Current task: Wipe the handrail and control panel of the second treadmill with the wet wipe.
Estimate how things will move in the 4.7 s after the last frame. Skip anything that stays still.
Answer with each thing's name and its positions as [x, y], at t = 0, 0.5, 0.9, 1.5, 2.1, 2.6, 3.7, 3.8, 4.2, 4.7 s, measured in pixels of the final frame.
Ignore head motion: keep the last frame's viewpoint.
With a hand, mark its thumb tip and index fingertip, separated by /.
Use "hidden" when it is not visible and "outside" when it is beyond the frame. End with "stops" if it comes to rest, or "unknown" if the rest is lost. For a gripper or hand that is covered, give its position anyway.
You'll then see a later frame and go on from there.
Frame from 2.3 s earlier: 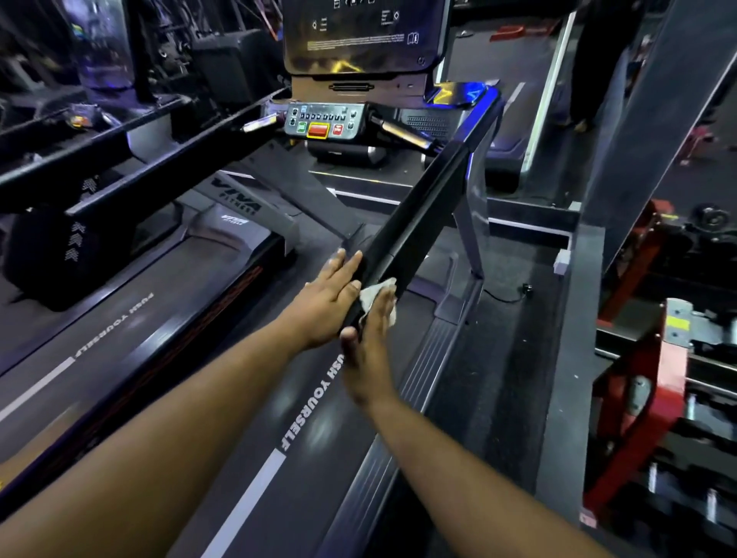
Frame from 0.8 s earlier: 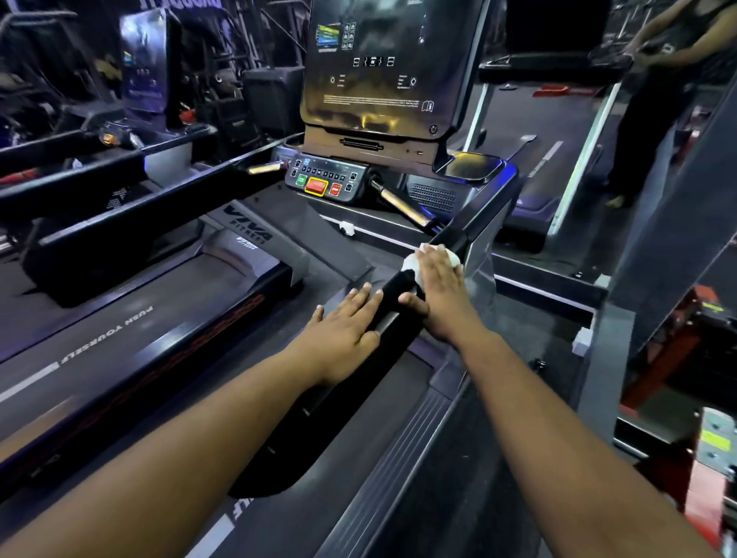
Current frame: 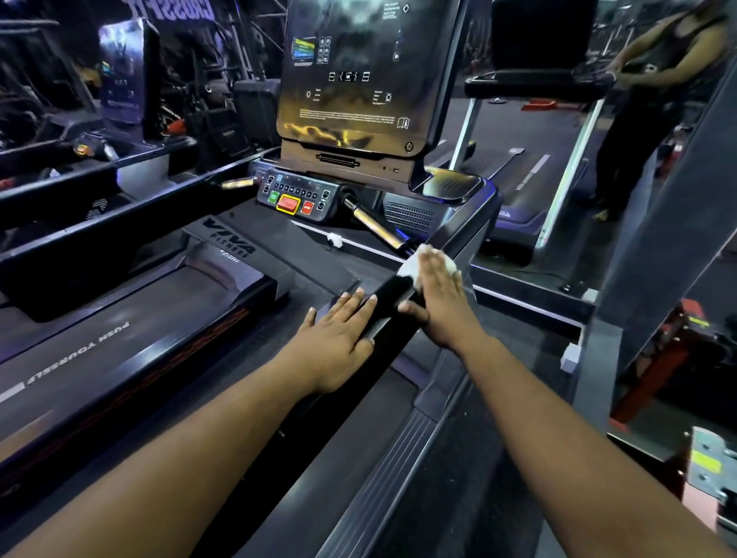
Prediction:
white wet wipe: [426, 267] [463, 239] [437, 286] [428, 299] [424, 293] [402, 289] [342, 356] [366, 332] [359, 387] [289, 427]
left hand: [370, 335]/[373, 293] [393, 314]/[394, 275] [396, 313]/[396, 274] [384, 316]/[391, 278] [340, 365]/[352, 319] [335, 372]/[346, 326] [295, 421]/[305, 362] [295, 419]/[306, 361] [293, 418]/[305, 360] [240, 470]/[255, 404]
right hand: [398, 305]/[421, 250] [454, 240]/[471, 239] [404, 300]/[433, 278] [403, 308]/[434, 291] [395, 298]/[433, 278] [365, 320]/[392, 274] [301, 403]/[361, 333] [333, 353]/[389, 311] [312, 414]/[366, 372] [230, 491]/[318, 395]

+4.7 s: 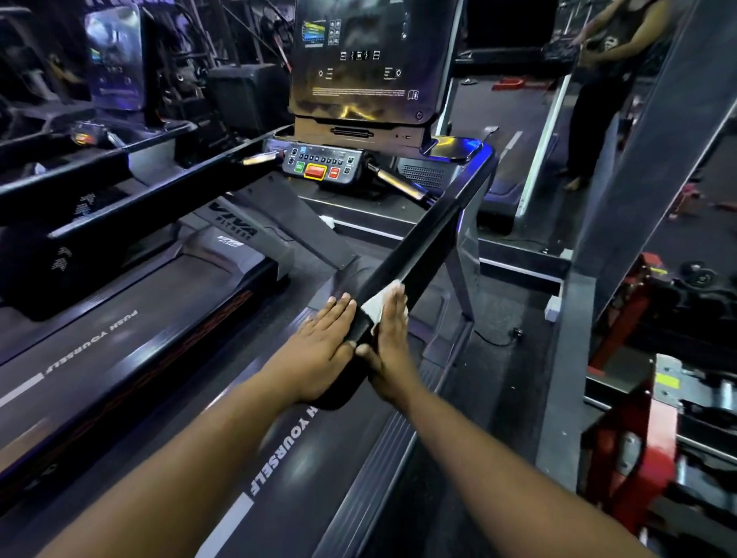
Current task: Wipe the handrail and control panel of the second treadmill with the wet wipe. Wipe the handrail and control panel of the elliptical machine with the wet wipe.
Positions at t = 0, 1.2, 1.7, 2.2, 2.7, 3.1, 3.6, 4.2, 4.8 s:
white wet wipe: [382, 305] [340, 379] outside outside hidden hidden hidden hidden hidden
left hand: [351, 337]/[351, 296] [312, 356]/[308, 321] outside outside unknown
right hand: [356, 339]/[393, 290] [300, 401]/[355, 362] outside outside unknown

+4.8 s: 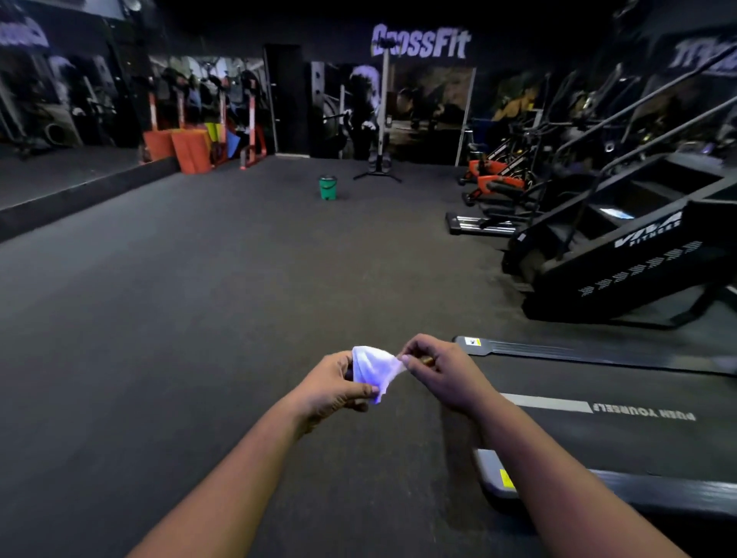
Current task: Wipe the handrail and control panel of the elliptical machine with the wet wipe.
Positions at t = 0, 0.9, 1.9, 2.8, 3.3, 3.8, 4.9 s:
white wet wipe: [375, 369] [407, 236] [420, 186] [419, 162] [432, 156] [450, 141] [517, 98]
left hand: [377, 394]/[381, 371] [408, 237]/[411, 241] [419, 185]/[422, 184] [418, 156]/[419, 157] [431, 154]/[432, 147] [448, 139]/[448, 139] [518, 91]/[520, 91]
right hand: [403, 360]/[405, 360] [407, 243]/[412, 241] [427, 175]/[425, 176] [427, 154]/[424, 160] [438, 155]/[439, 152] [456, 138]/[455, 137] [521, 97]/[520, 97]

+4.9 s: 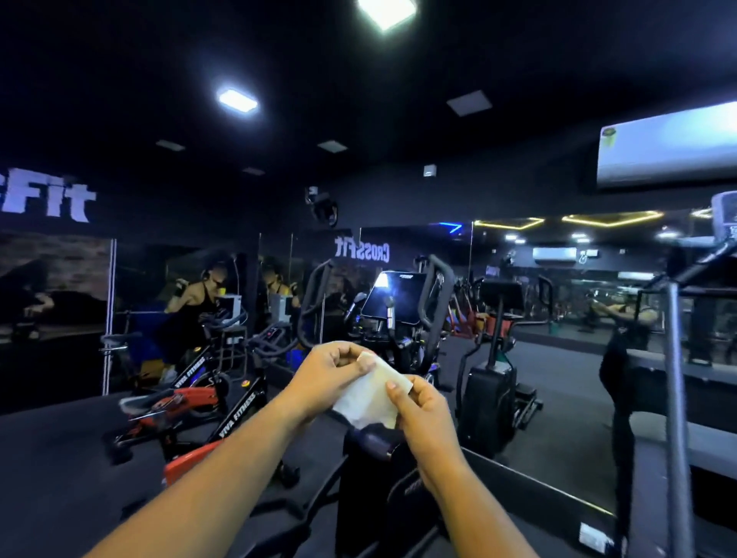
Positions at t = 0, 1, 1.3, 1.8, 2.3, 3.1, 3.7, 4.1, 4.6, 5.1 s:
white wet wipe: [372, 394] [420, 324] [446, 304] [444, 273] [447, 271] [434, 261] [443, 270] [442, 302] [445, 282] [442, 282]
left hand: [372, 360]/[374, 358] [411, 315]/[412, 309] [430, 303]/[433, 295] [439, 289]/[436, 274] [437, 294]/[433, 275] [435, 293]/[430, 274] [433, 292]/[431, 275] [432, 294]/[431, 277] [431, 296]/[430, 280] [427, 301]/[427, 284]
right hand: [391, 387]/[385, 386] [425, 316]/[424, 317] [451, 297]/[447, 293] [448, 281]/[443, 269] [446, 277]/[441, 265] [441, 269]/[428, 257] [449, 281]/[440, 270] [445, 313]/[436, 305] [448, 293]/[439, 281] [448, 284]/[438, 273]

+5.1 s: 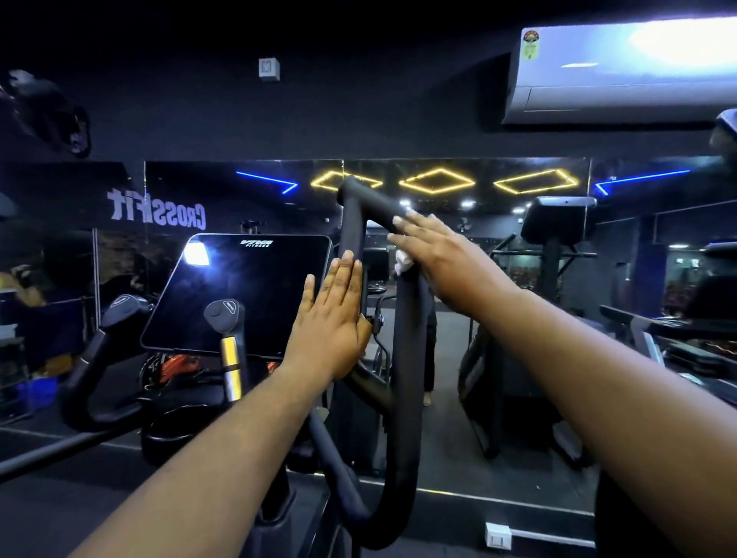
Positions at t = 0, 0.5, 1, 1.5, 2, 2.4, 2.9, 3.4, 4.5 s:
white wet wipe: [405, 253] [413, 384] [412, 273] [390, 318] [411, 378] [391, 351] [390, 551] [368, 229] [353, 270]
left hand: [364, 314]/[353, 260] [364, 324]/[356, 269] [362, 335]/[354, 281] [366, 334]/[355, 281] [358, 338]/[352, 283] [363, 344]/[352, 292] [364, 381]/[350, 323] [368, 375]/[337, 304] [350, 412]/[315, 291]
right hand: [424, 257]/[392, 226] [420, 404]/[383, 382] [418, 308]/[397, 274] [425, 317]/[387, 291] [416, 417]/[381, 391] [416, 365]/[387, 336] outside/[363, 551] [379, 206]/[355, 196] [383, 289]/[349, 252]

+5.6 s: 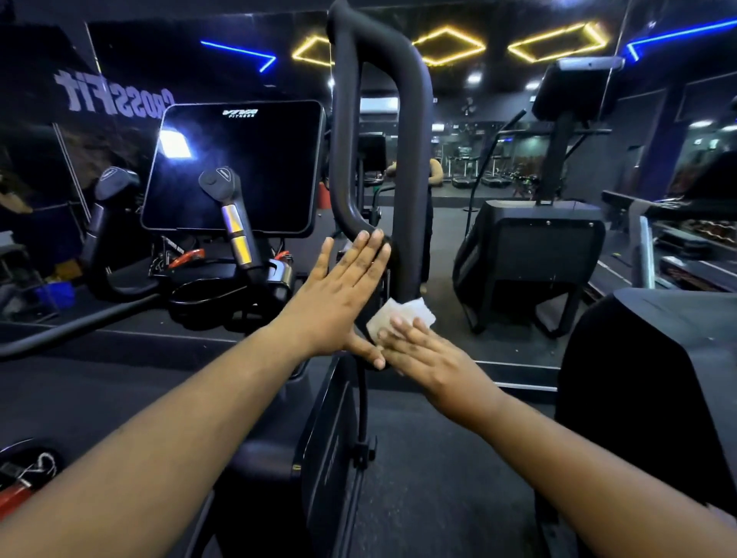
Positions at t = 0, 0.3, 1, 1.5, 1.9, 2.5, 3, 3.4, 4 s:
white wet wipe: [400, 322] [403, 372] [435, 225] [479, 330] [475, 354] [412, 310] [383, 283] [392, 213] [362, 16]
left hand: [388, 360]/[381, 244] [397, 376]/[371, 296] [441, 281]/[417, 224] [482, 330]/[456, 290] [459, 350]/[459, 361] [405, 312]/[401, 296] [389, 285]/[377, 270] [416, 223]/[411, 199] [403, 138]/[424, 73]
right hand: [408, 360]/[380, 342] [425, 382]/[399, 363] [437, 241]/[429, 218] [474, 308]/[465, 303] [479, 336]/[469, 331] [415, 301]/[408, 297] [378, 279]/[373, 278] [372, 213]/[378, 208] [358, 43]/[364, 0]

